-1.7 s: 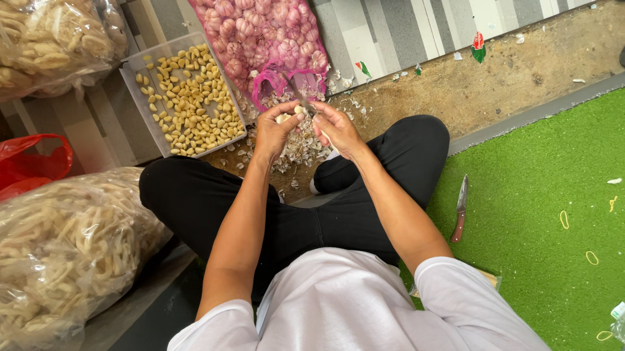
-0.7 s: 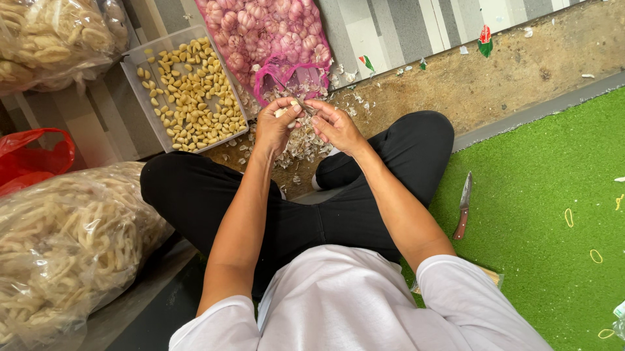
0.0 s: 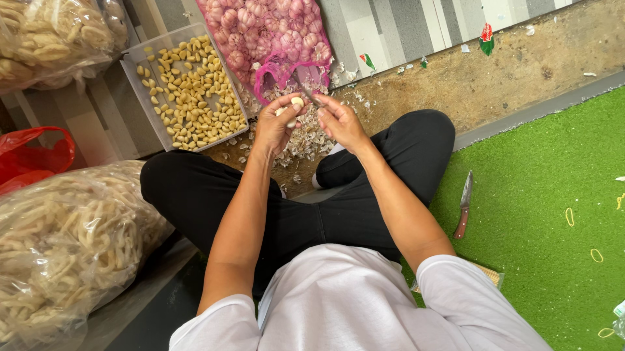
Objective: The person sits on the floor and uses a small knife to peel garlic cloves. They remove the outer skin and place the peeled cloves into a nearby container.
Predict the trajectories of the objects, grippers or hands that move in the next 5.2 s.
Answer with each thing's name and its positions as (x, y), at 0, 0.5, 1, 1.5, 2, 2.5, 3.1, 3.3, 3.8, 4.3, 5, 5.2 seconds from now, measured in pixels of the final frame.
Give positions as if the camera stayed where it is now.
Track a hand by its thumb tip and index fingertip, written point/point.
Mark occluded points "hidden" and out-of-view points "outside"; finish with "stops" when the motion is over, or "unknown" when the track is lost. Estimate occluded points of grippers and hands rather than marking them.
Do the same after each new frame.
handful of garlic cloves: (291, 107) (291, 107) (294, 106) (295, 108) (288, 105) (264, 103) (289, 112) (290, 111) (293, 112) (292, 114) stops
left hand: (298, 106)/(298, 96) (296, 105)/(296, 98) (300, 109)/(300, 97) (302, 109)/(304, 100) (289, 102)/(291, 94) (249, 95)/(258, 85) (294, 107)/(295, 101) (292, 106)/(293, 101) (299, 111)/(298, 104) (300, 112)/(298, 109) (301, 114)/(301, 102) (299, 112)/(302, 103)
right hand: (319, 114)/(314, 96) (312, 116)/(306, 99) (313, 117)/(307, 101) (314, 118)/(307, 103) (321, 111)/(314, 96) (318, 116)/(314, 118) (314, 122)/(310, 108) (312, 119)/(310, 109) (312, 123)/(305, 103) (310, 124)/(304, 106) (316, 119)/(310, 109) (314, 121)/(308, 110)

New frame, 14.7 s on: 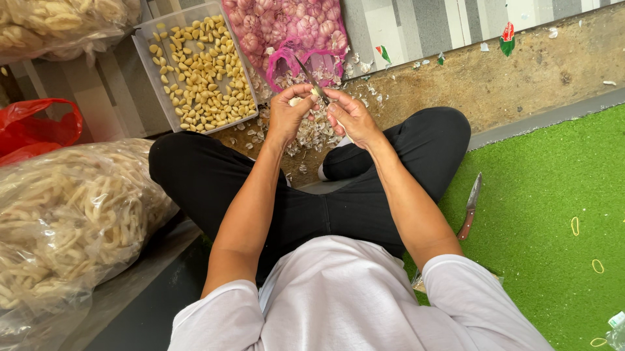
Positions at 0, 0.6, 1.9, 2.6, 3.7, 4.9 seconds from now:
small white-handled knife: (325, 99) (326, 97) (328, 95) (332, 87) (354, 71) (352, 57)
handful of garlic cloves: (308, 97) (306, 94) (309, 93) (306, 92) (310, 70) (318, 56)
left hand: (314, 96)/(314, 88) (312, 95)/(312, 82) (314, 93)/(316, 85) (308, 91)/(313, 78) (304, 65)/(315, 49) (323, 56)/(328, 43)
right hand: (329, 108)/(321, 91) (330, 106)/(324, 86) (328, 105)/(322, 88) (337, 99)/(333, 81) (355, 78)/(345, 68) (356, 76)/(352, 47)

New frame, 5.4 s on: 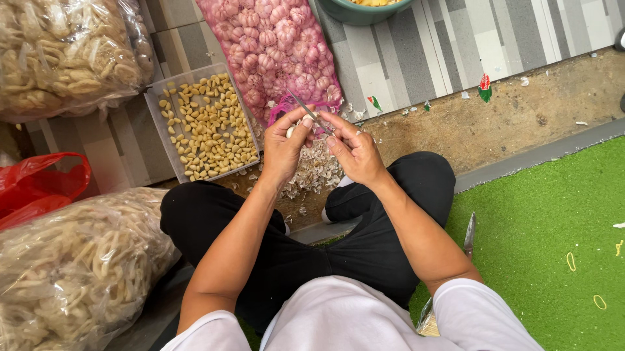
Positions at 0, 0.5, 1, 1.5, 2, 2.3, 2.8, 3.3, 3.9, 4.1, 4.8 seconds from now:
small white-handled knife: (325, 128) (333, 128) (334, 130) (333, 129) (336, 128) (345, 120) (333, 130) (335, 122) (331, 123) (328, 120) (335, 120)
handful of garlic cloves: (300, 125) (309, 125) (308, 127) (310, 126) (314, 127) (311, 127) (308, 127) (313, 124) (311, 123) (310, 122) (315, 123)
left hand: (310, 122)/(312, 105) (322, 122)/(320, 105) (324, 127)/(323, 114) (325, 128)/(325, 114) (323, 130)/(326, 116) (324, 129)/(326, 117) (320, 123)/(322, 117) (320, 127)/(323, 110) (321, 124)/(318, 108) (322, 122)/(318, 110) (328, 126)/(325, 111)
right hand: (328, 140)/(323, 113) (334, 140)/(332, 112) (335, 143)/(332, 118) (336, 143)/(332, 118) (338, 141)/(333, 122) (347, 130)/(342, 112) (332, 141)/(328, 118) (340, 134)/(336, 115) (332, 134)/(327, 113) (333, 134)/(327, 114) (341, 128)/(330, 119)

